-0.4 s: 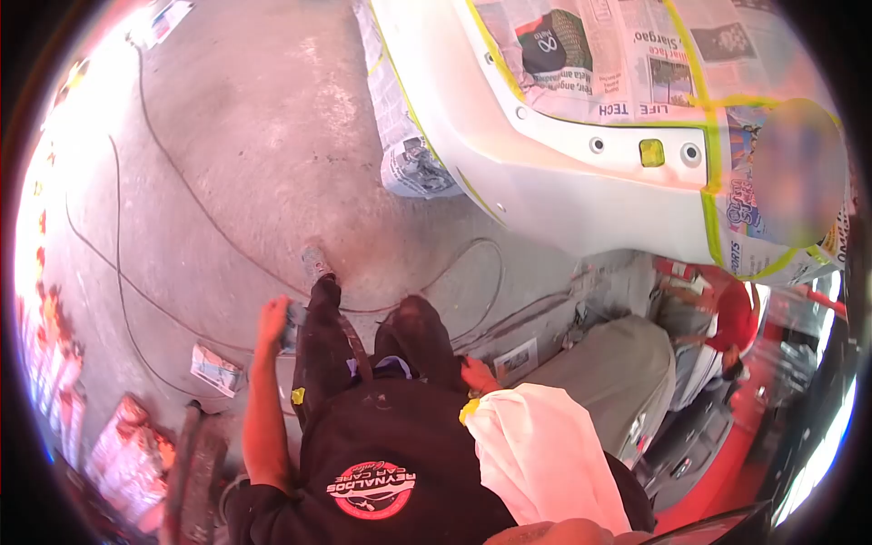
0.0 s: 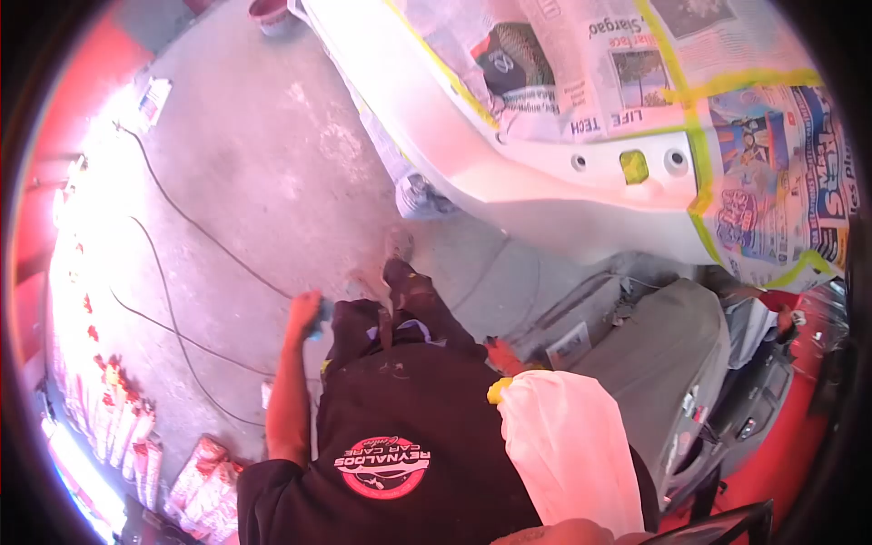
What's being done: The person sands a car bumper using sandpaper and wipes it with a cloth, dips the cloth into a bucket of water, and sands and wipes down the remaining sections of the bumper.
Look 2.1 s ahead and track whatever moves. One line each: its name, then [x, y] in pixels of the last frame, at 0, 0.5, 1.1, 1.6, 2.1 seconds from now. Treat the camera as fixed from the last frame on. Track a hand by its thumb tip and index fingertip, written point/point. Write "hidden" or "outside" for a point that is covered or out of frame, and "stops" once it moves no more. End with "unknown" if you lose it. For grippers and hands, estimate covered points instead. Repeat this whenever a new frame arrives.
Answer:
blue-gray cloth: [319, 319] [300, 239] [174, 99] [160, 19] outside
small sandpaper block: [490, 342] [445, 257] [260, 96] [169, 16] outside
left hand: [317, 288]/[322, 302] [312, 207]/[307, 220] [174, 71]/[187, 81] [143, 19]/[161, 12] [171, 0]/[174, 6]
right hand: [482, 343]/[485, 343] [433, 261]/[435, 269] [249, 104]/[265, 83] [160, 21]/[171, 14] outside

